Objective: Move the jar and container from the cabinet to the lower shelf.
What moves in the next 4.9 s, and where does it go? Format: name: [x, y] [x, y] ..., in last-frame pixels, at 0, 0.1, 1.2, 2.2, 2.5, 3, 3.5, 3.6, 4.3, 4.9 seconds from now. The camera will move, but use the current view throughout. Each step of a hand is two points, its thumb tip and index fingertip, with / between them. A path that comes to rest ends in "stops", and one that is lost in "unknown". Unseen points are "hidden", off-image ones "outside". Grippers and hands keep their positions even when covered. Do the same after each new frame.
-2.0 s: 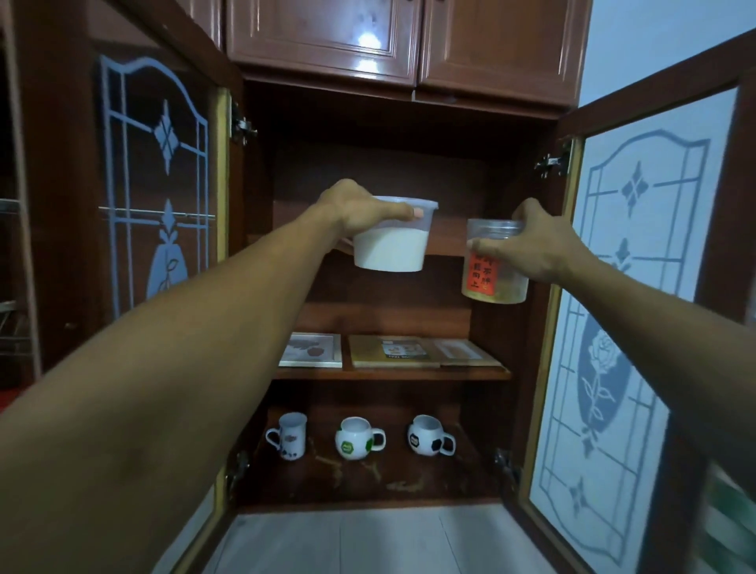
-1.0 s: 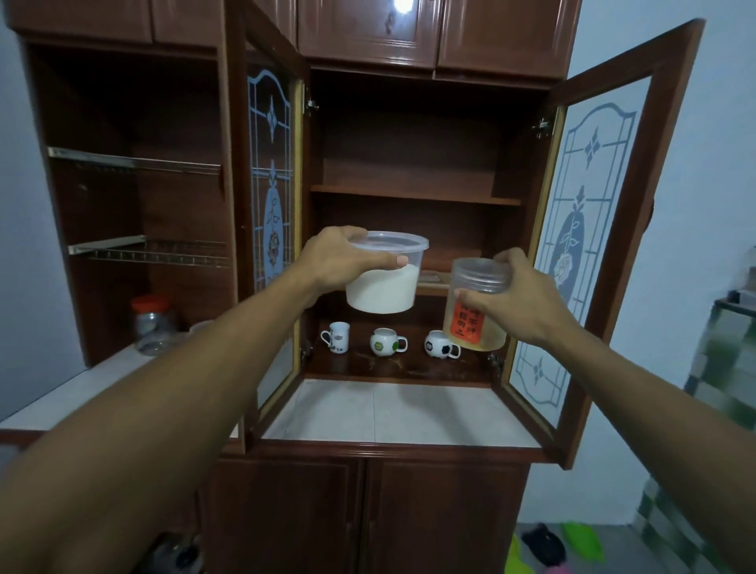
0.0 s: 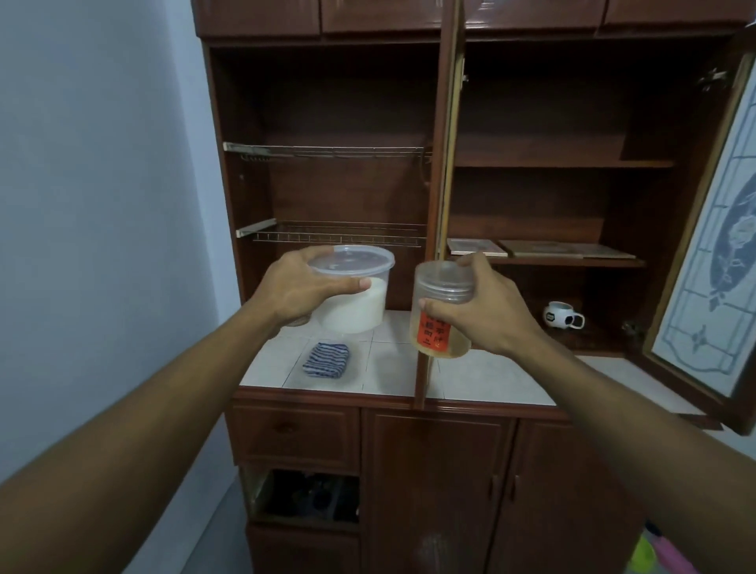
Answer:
clear plastic tub of white powder: [353, 290] [333, 293] [319, 297] [368, 300] [378, 307] stops
small clear jar with orange-red label: [443, 310] [418, 313] [379, 312] [399, 303] [406, 311] stops
left hand: [367, 277]/[342, 248] [344, 281]/[321, 252] [327, 299]/[312, 278] [377, 303]/[366, 292] [388, 308]/[372, 297] [389, 314]/[372, 300] [390, 315]/[373, 299] [388, 316]/[373, 298] [385, 320]/[371, 298] [349, 325]/[344, 306]
right hand: [421, 300]/[452, 263] [396, 305]/[427, 269] [363, 308]/[397, 283] [384, 295]/[418, 286] [393, 304]/[422, 297] [394, 309]/[423, 301] [394, 309]/[424, 301] [393, 310]/[424, 301] [392, 313]/[419, 301] [357, 314]/[372, 298]

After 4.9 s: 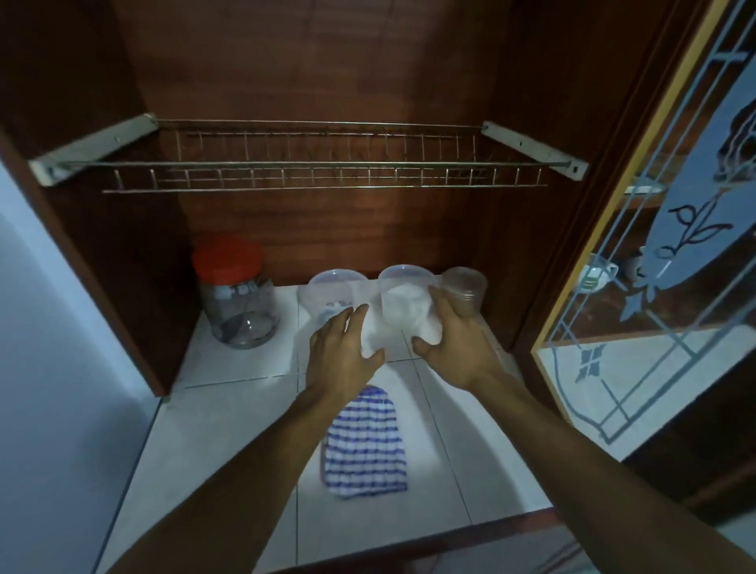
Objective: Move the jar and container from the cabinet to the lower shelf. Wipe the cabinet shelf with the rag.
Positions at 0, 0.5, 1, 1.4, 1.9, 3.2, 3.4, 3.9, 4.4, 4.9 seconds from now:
blue and white checked rag: [365, 444] [365, 444] [359, 442] [363, 441] [367, 452] outside outside outside outside outside
left hand: [383, 354]/[363, 311] [331, 395]/[305, 371] [345, 433]/[329, 410] [348, 430]/[343, 414] [345, 456]/[356, 410] outside outside outside outside outside
right hand: [407, 338]/[423, 294] [374, 401]/[390, 359] [377, 436]/[374, 413] [385, 425]/[376, 410] [387, 438]/[378, 415] outside outside outside outside outside

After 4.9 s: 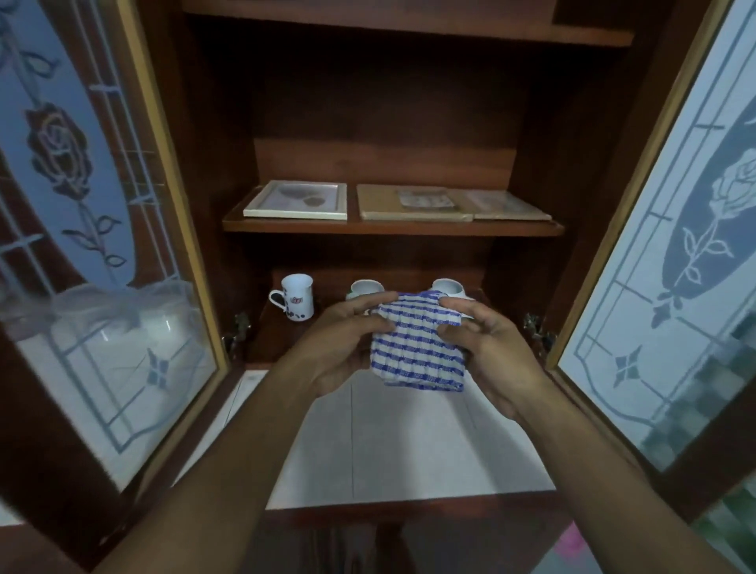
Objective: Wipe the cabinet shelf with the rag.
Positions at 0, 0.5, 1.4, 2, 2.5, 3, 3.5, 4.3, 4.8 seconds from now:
blue and white checked rag: [417, 341] [443, 220] outside outside [512, 13] [533, 26] [457, 16] [367, 16] [348, 16]
left hand: [395, 328]/[404, 299] [424, 207]/[428, 183] outside outside/[365, 19] [383, 9]/[360, 28] outside/[347, 5] [341, 4]/[329, 5] [299, 35]/outside [266, 47]/outside
right hand: [439, 331]/[437, 302] [452, 199]/[469, 176] outside outside [491, 1]/[510, 9] [511, 25]/[526, 29] [442, 16]/[446, 22] [351, 6]/[361, 16] [330, 14]/[338, 20]

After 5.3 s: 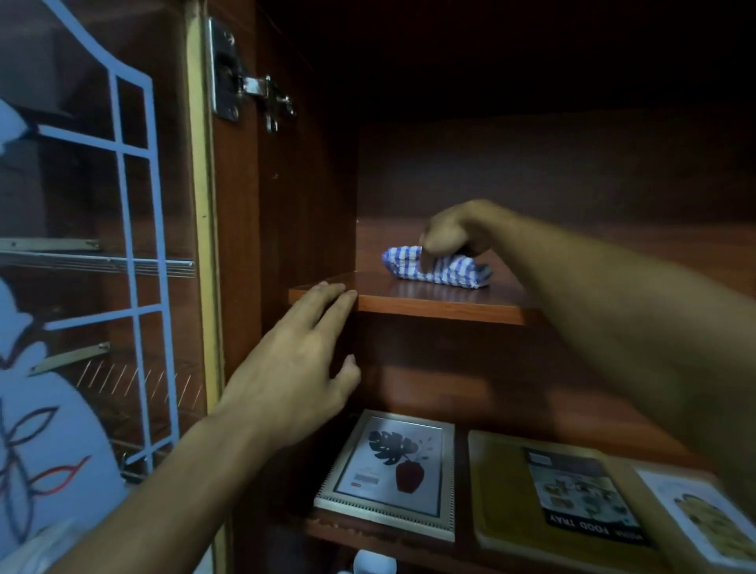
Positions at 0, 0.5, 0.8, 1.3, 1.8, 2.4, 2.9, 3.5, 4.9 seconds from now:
blue and white checked rag: [436, 269] [400, 271] [501, 269] [670, 284] [693, 285] [600, 275] [562, 269] [519, 267] [689, 279]
left hand: [362, 349]/[358, 276] [353, 347]/[353, 279] [368, 308]/[356, 267] [443, 264]/[431, 260] [524, 264]/[494, 258] [528, 265]/[492, 276] [483, 275]/[449, 316] [438, 331]/[430, 270] [611, 316]/[559, 298]
right hand: [422, 275]/[426, 273] [406, 271]/[393, 280] [494, 265]/[490, 276] [656, 272]/[682, 284] [682, 269]/[702, 278] [598, 272]/[596, 283] [562, 272]/[564, 280] [516, 270]/[517, 276] [666, 268]/[680, 271]

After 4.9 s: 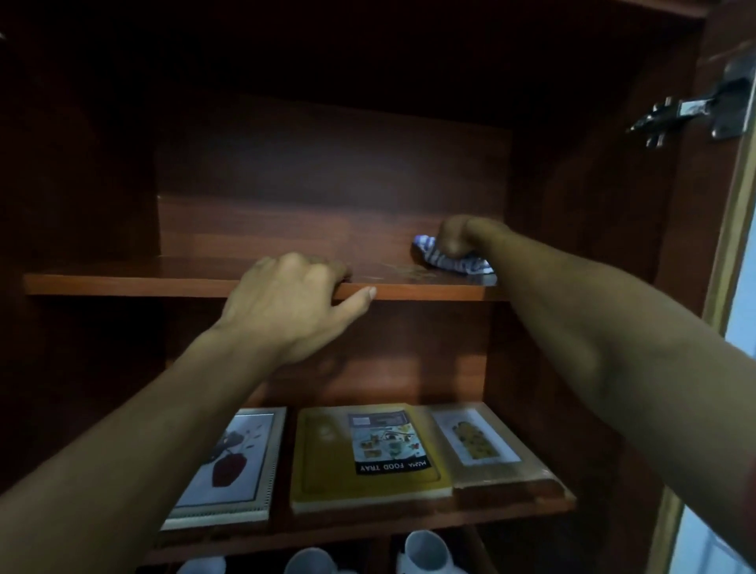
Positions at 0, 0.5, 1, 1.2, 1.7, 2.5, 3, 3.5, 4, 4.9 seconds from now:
blue and white checked rag: [454, 257] [279, 248] [178, 244] [161, 243] [307, 252] [416, 393] outside outside outside outside
left hand: [377, 284]/[349, 273] [225, 293]/[202, 258] [138, 334]/[100, 247] [125, 338]/[93, 251] [211, 334]/[193, 263] [382, 391]/[375, 363] [434, 539]/[381, 454] outside outside outside
right hand: [438, 248]/[449, 251] [286, 247]/[272, 254] [181, 243]/[181, 252] [164, 238]/[134, 247] [308, 243]/[278, 254] [436, 353]/[405, 341] [481, 526]/[486, 495] outside outside outside

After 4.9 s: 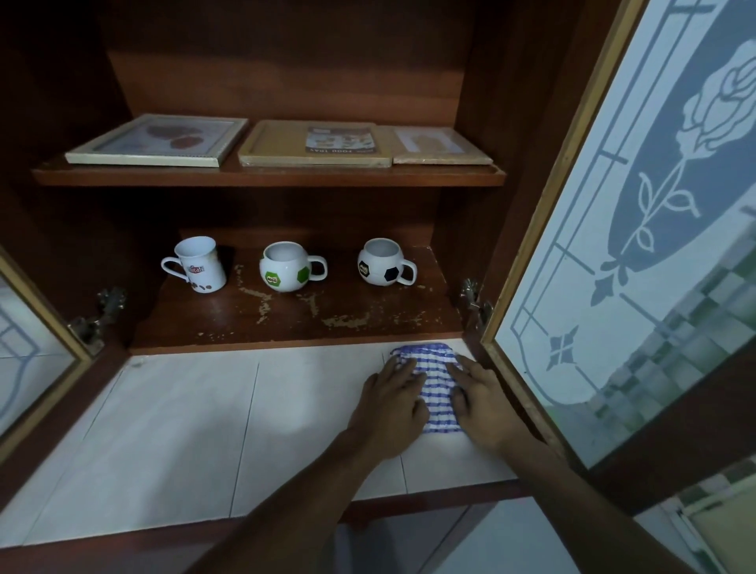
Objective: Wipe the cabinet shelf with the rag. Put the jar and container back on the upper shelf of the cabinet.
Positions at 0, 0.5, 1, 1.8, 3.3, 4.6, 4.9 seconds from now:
left hand: [427, 394]/[421, 367] [410, 353]/[408, 311] [301, 337]/[291, 265] outside outside outside outside
right hand: [457, 390]/[452, 374] [431, 364]/[431, 324] [330, 360]/[362, 270] outside/[136, 457] unknown

